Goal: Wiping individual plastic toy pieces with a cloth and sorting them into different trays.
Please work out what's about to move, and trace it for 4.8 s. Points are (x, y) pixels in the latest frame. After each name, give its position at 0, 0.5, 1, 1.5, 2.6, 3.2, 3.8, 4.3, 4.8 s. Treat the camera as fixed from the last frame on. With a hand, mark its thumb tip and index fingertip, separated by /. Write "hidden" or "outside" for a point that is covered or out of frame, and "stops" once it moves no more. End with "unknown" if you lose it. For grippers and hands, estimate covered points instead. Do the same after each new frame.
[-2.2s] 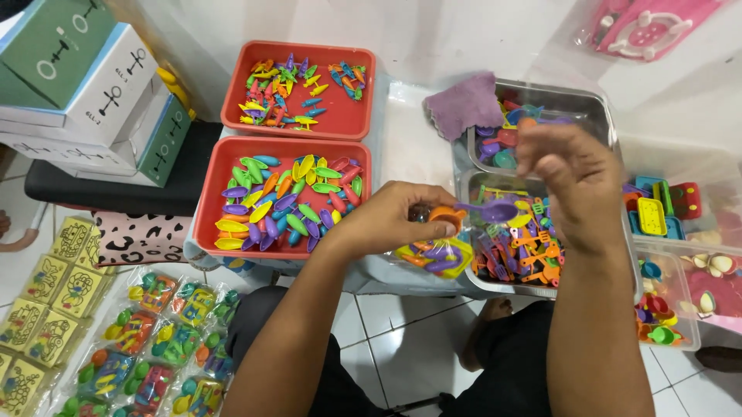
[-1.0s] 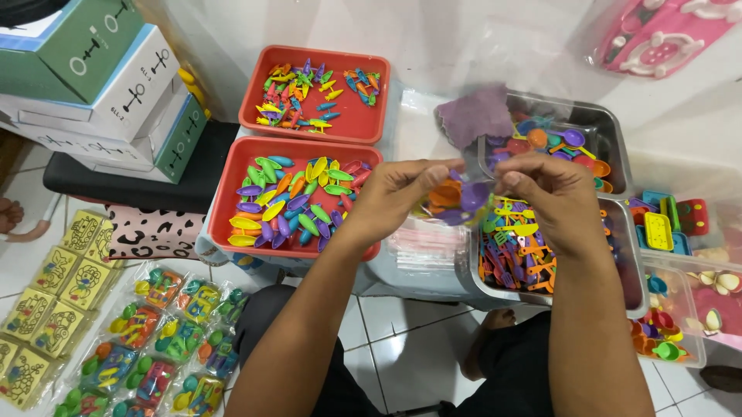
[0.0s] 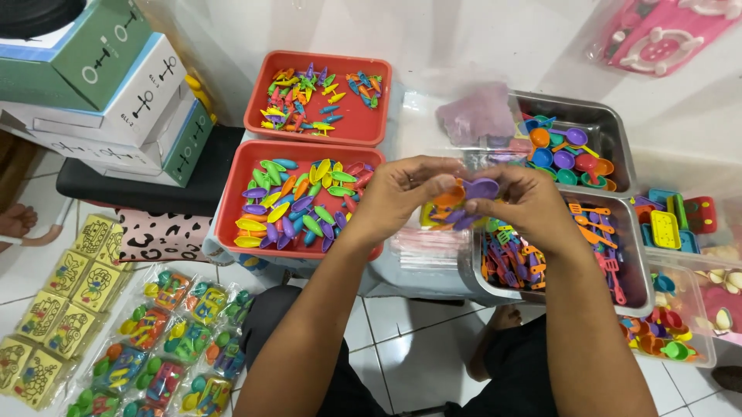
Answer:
clear bag of toy kitchenware: (459, 202) (455, 187) (456, 187) (457, 186) (453, 175) (457, 178) (444, 204) (454, 179) (455, 189)
left hand: (451, 181)/(458, 161) (436, 165)/(437, 156) (437, 162)/(428, 155) (440, 161)/(431, 149) (439, 183)/(440, 162) (350, 150)/(435, 136) (397, 164)/(470, 137) (427, 168)/(468, 136) (455, 178)/(467, 137)
right hand: (471, 210)/(472, 185) (495, 172)/(495, 161) (499, 169)/(521, 137) (499, 160)/(504, 156) (582, 140)/(493, 153) (481, 189)/(475, 162) (410, 220)/(435, 143) (420, 220)/(436, 148) (434, 226)/(435, 154)

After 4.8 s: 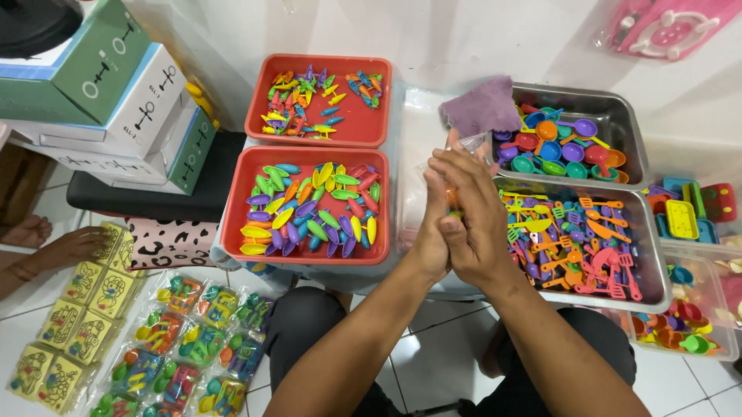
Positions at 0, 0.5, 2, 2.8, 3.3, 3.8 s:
clear bag of toy kitchenware: (454, 191) (460, 191) (481, 237) outside outside outside
left hand: (454, 180)/(468, 135) (429, 169)/(469, 169) (472, 269)/(466, 240) outside outside outside
right hand: (432, 232)/(433, 155) (494, 189)/(480, 161) (568, 186)/(542, 160) (316, 348)/(314, 330) (429, 238)/(416, 230) (391, 252)/(382, 244)

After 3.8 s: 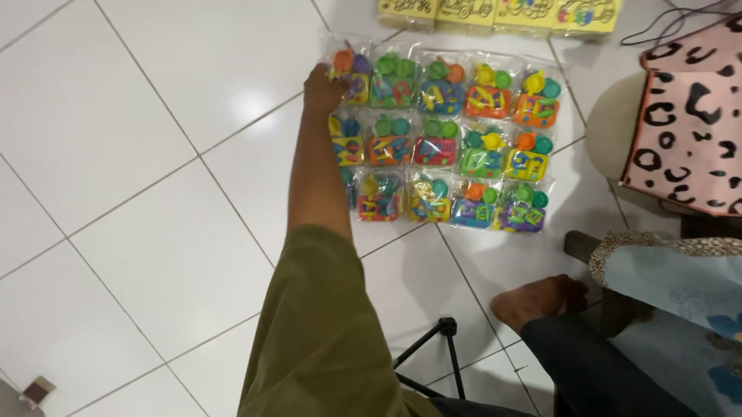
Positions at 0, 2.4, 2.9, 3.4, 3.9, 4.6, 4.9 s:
left hand: (345, 87)/(334, 76) outside outside outside unknown
right hand: (686, 390)/(694, 375) outside outside outside outside outside outside

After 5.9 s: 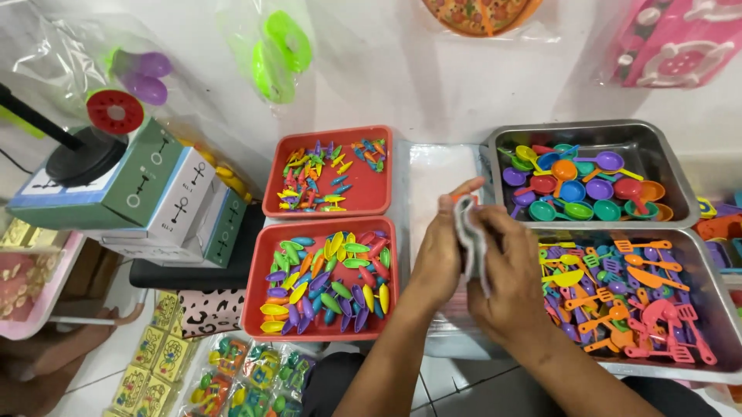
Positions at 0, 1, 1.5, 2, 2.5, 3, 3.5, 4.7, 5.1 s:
orange toy stove: (437, 212) (436, 213) (429, 224) (424, 222) (429, 221) (435, 219) (465, 265) (413, 230) (407, 237)
purple cloth: (471, 241) (453, 254) (453, 253) (446, 276) (500, 234) (447, 254) (481, 249) (440, 278) (450, 279)
left hand: (442, 200)/(484, 181) (398, 191)/(442, 163) (391, 196)/(435, 167) (386, 203)/(413, 180) (491, 233)/(510, 217) (389, 205)/(437, 174) (439, 215)/(496, 207) (365, 219)/(414, 177) (351, 238)/(400, 185)
right hand: (471, 263)/(467, 218) (451, 264)/(441, 235) (474, 283)/(452, 241) (450, 301)/(433, 269) (498, 251)/(490, 219) (450, 266)/(438, 238) (472, 246)/(467, 225) (436, 280)/(430, 266) (444, 274)/(433, 266)

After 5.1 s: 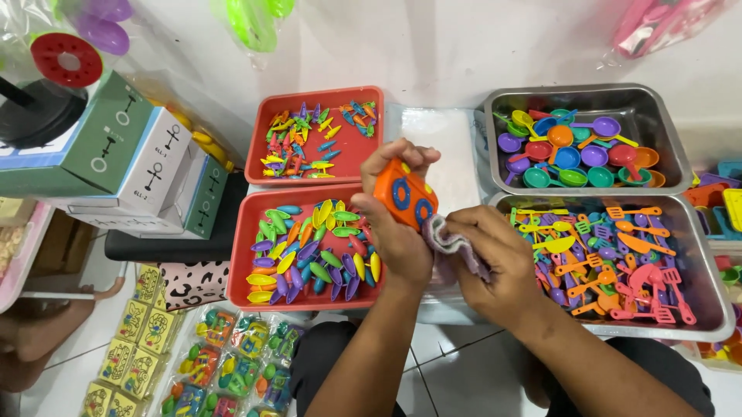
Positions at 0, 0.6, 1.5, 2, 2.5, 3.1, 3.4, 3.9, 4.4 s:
orange toy stove: (408, 199) (416, 197) (446, 196) (452, 184) (459, 216) (446, 175) (441, 195) (431, 165) (443, 180)
purple cloth: (452, 246) (460, 229) (466, 221) (458, 227) (486, 198) (457, 210) (483, 186) (484, 204) (535, 173)
left hand: (346, 201)/(400, 140) (356, 184)/(417, 130) (397, 159)/(453, 130) (398, 180)/(472, 135) (460, 165)/(477, 142) (407, 155)/(475, 146) (463, 159)/(462, 134) (448, 163)/(409, 127) (408, 149)/(447, 127)
right hand: (445, 241)/(435, 232) (460, 224)/(449, 211) (473, 221)/(464, 207) (466, 242)/(452, 220) (491, 201)/(481, 189) (457, 238)/(448, 216) (480, 204)/(468, 215) (456, 218)/(472, 198) (533, 185)/(546, 155)

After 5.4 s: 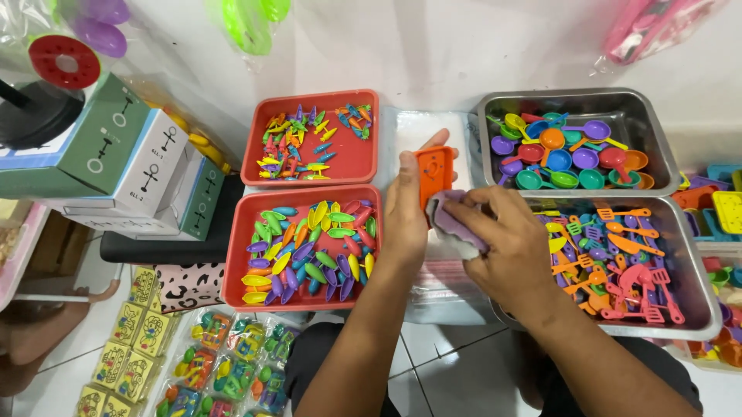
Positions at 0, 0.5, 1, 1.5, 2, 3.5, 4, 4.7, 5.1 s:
orange toy stove: (432, 180) (458, 175) (449, 172) (470, 177) (469, 233) (447, 184) (434, 182) (449, 166) (434, 179)
purple cloth: (456, 221) (467, 211) (464, 218) (471, 215) (486, 204) (467, 225) (465, 225) (464, 257) (457, 239)
left hand: (400, 155)/(440, 132) (427, 162)/(462, 136) (415, 157)/(453, 139) (438, 167)/(479, 149) (454, 172)/(484, 142) (417, 158)/(463, 142) (399, 160)/(440, 126) (437, 182)/(462, 124) (400, 167)/(439, 119)
right hand: (449, 228)/(444, 208) (490, 214)/(459, 189) (469, 220)/(458, 203) (477, 216)/(456, 199) (484, 207)/(466, 187) (461, 223)/(451, 212) (469, 229)/(448, 217) (463, 219)/(460, 220) (450, 238)/(432, 223)

